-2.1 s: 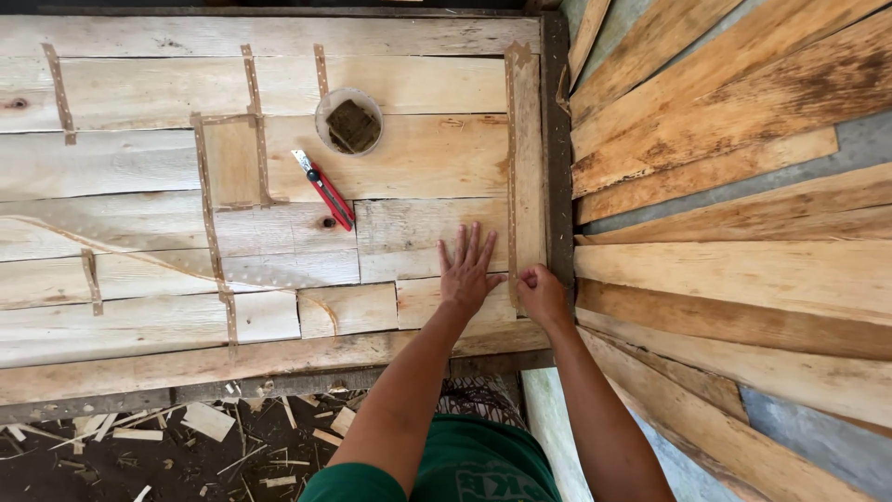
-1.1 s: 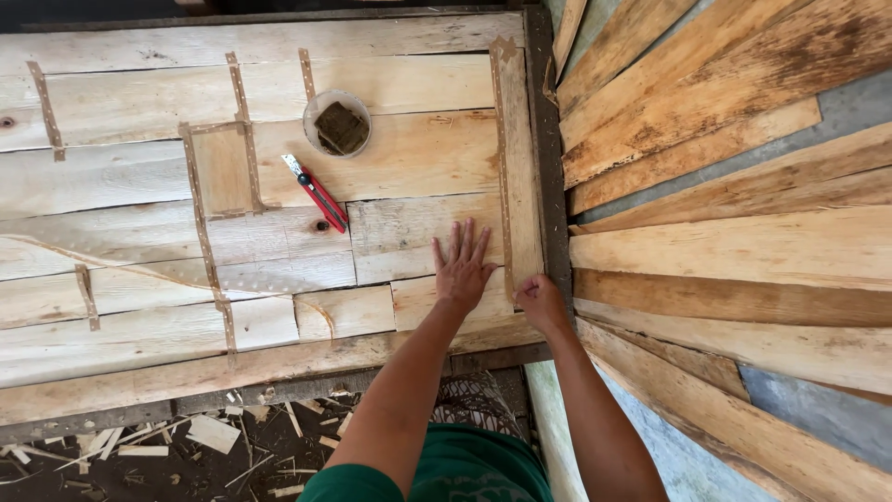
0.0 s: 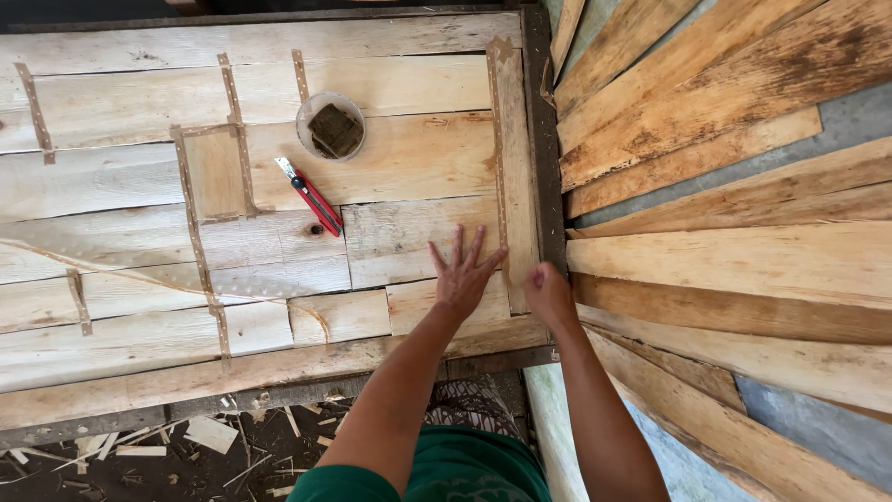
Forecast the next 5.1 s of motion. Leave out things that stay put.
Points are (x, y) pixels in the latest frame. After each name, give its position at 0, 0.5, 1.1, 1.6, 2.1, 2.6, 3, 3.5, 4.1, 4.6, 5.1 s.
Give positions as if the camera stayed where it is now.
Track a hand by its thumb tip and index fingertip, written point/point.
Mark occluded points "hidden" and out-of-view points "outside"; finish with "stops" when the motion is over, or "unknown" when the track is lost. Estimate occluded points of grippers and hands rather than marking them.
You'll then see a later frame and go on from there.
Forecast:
short piece of brown paper tape: hidden hidden hidden hidden (505, 278) (506, 275) (517, 277) (531, 279) (513, 284) hidden hidden
left hand: (472, 269)/(507, 246) (490, 271)/(503, 244) (492, 271)/(497, 239) (491, 271)/(488, 238) (511, 288)/(495, 304) (517, 292)/(513, 301) (533, 320)/(528, 317) (487, 319)/(486, 315) (485, 325)/(482, 322) (479, 325)/(478, 322) (476, 328)/(477, 325)
right hand: (526, 277)/(531, 277) (516, 273)/(520, 278) (502, 252)/(519, 258) (494, 254)/(518, 250) (499, 255)/(517, 253) (498, 262)/(518, 254) (495, 264)/(515, 255) (526, 277)/(528, 273) (507, 287)/(512, 285) (505, 323)/(509, 289) (492, 332)/(508, 288)

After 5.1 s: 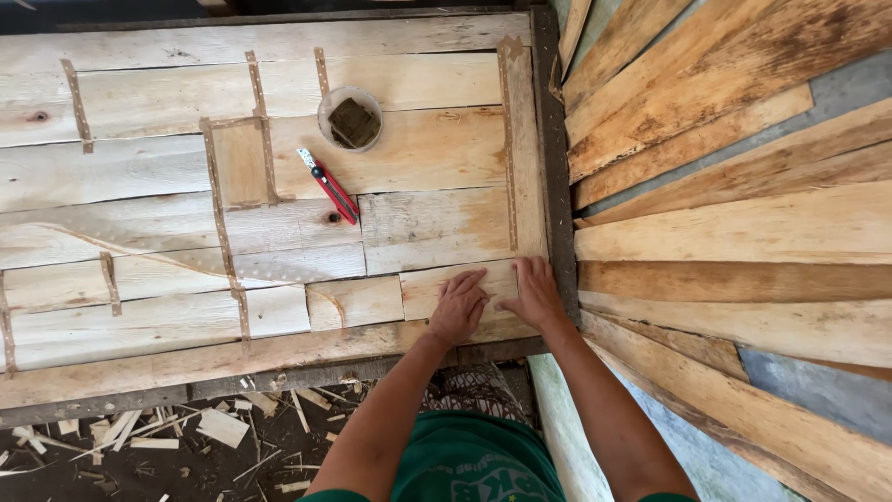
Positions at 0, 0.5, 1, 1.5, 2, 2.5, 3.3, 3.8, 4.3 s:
short piece of brown paper tape: hidden hidden (490, 276) (464, 265) (401, 212) (354, 149) (329, 101) (333, 109) (329, 113)
left hand: (483, 304)/(483, 301) (481, 306)/(481, 304) (480, 292)/(479, 291) (465, 271)/(463, 271) (399, 217)/(401, 211) (342, 159)/(349, 167) (322, 111)/(320, 118) (317, 116)/(318, 127) (318, 133)/(318, 139)
right hand: (498, 308)/(515, 266) (494, 306)/(514, 274) (507, 277)/(504, 266) (467, 259)/(465, 260) (405, 204)/(407, 206) (367, 142)/(370, 145) (328, 92)/(335, 94) (329, 113)/(359, 102) (327, 110)/(357, 106)

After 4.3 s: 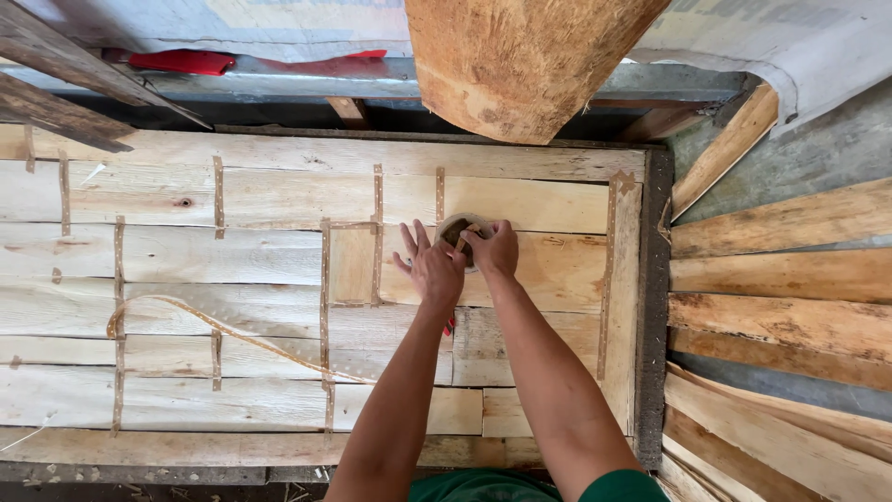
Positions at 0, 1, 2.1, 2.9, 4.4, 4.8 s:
short piece of brown paper tape: (466, 237) (497, 311) (631, 416) (610, 415) stops
left hand: (456, 259)/(454, 262) (489, 333)/(485, 332) (585, 425)/(606, 400) (588, 426)/(605, 394) (587, 427)/(614, 397) (588, 430)/(615, 399)
right hand: (462, 232)/(489, 230) (506, 302)/(504, 303) (636, 417)/(633, 411) (613, 398)/(627, 405) (613, 378)/(625, 389) (619, 387)/(627, 390)

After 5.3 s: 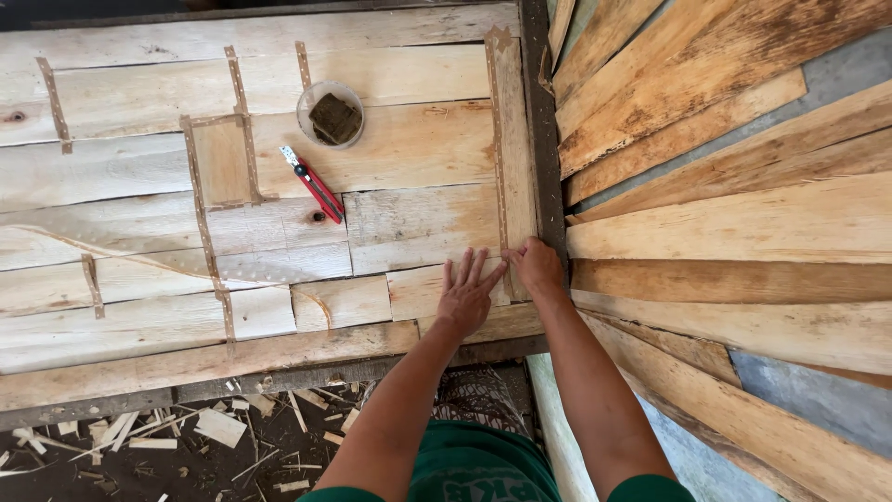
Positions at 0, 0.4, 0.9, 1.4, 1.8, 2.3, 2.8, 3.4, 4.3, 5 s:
left hand: (482, 296)/(503, 261) (482, 297)/(503, 261) (483, 292)/(495, 261) (484, 296)/(496, 262) (485, 293)/(497, 262) (484, 294)/(497, 263) (483, 294)/(497, 263) (481, 291)/(494, 259) (482, 301)/(491, 272) (463, 305)/(465, 286)
right hand: (501, 253)/(524, 257) (501, 252)/(521, 253) (502, 260)/(526, 259) (507, 275)/(525, 260) (510, 299)/(519, 268) (510, 290)/(523, 265) (506, 278)/(526, 264) (498, 254)/(522, 263) (513, 282)/(524, 276) (516, 275)/(521, 274)

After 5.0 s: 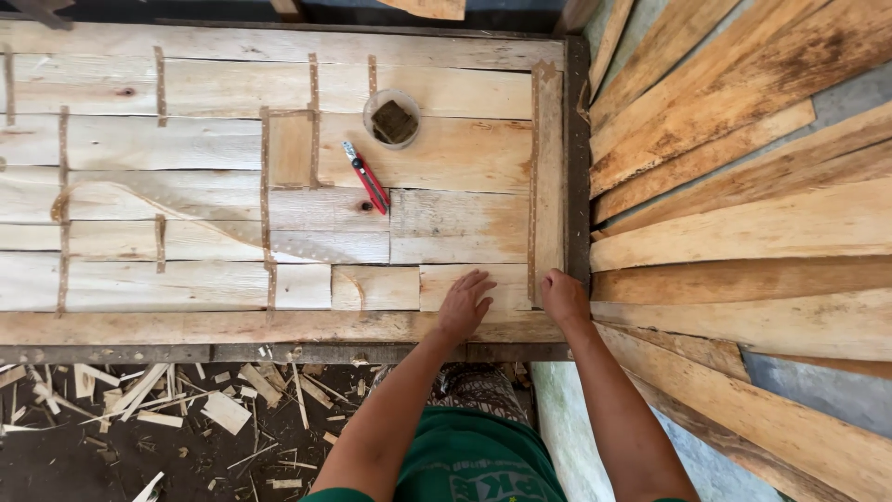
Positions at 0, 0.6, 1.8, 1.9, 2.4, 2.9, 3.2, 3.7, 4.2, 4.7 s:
long curly strip of brown paper tape: (209, 227) (187, 220) (235, 213) (229, 212) (214, 242) stops
short piece of brown paper tape: hidden hidden hidden (361, 222) (353, 211) (370, 105) (372, 103) (369, 113) (376, 144) (405, 188)
left hand: (489, 300)/(493, 282) (315, 269)/(316, 260) (341, 234)/(340, 235) (334, 228)/(335, 227) (333, 191)/(328, 173) (356, 127)/(360, 144) (363, 109)/(364, 132) (362, 119)/(362, 138) (354, 157)/(355, 176) (386, 206)/(385, 222)
right hand: (542, 279)/(546, 279) (416, 258)/(419, 256) (352, 233)/(360, 233) (365, 226)/(369, 229) (361, 179)/(366, 172) (375, 107)/(414, 83) (367, 118)/(407, 102) (367, 106)/(404, 105) (387, 91)/(406, 102) (428, 162)/(429, 166)

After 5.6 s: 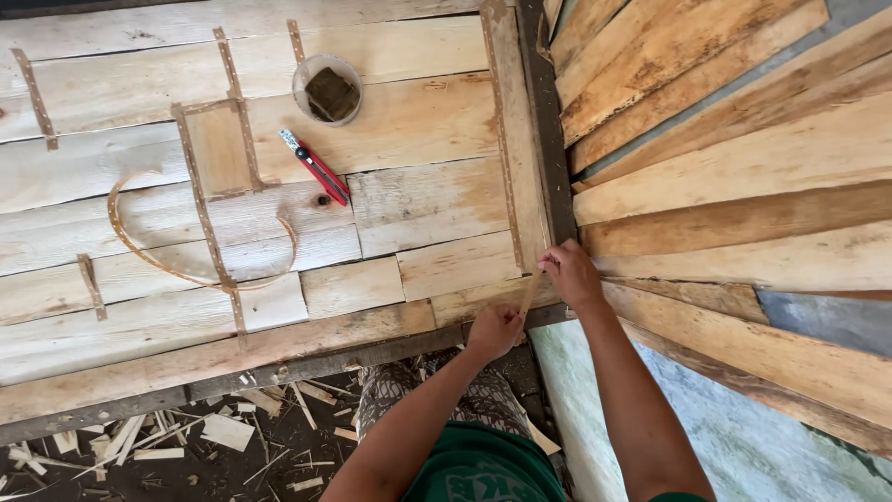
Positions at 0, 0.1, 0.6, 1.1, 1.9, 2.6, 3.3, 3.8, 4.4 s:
short piece of brown paper tape: (531, 291) (532, 293) (531, 293) (531, 292) (531, 295) (531, 290) (529, 281) (477, 231) (475, 226)
left hand: (522, 317)/(520, 327) (523, 316)/(520, 328) (522, 315)/(519, 326) (523, 316)/(519, 326) (525, 315)/(520, 325) (526, 313)/(520, 323) (526, 304)/(524, 303) (470, 244)/(465, 242) (467, 238)/(465, 238)
right hand: (540, 263)/(546, 263) (543, 264)/(547, 262) (542, 265)/(547, 263) (550, 267)/(554, 257) (551, 299)/(540, 270) (543, 281)/(553, 272) (537, 268)/(549, 265) (484, 251)/(509, 206) (498, 238)/(518, 196)

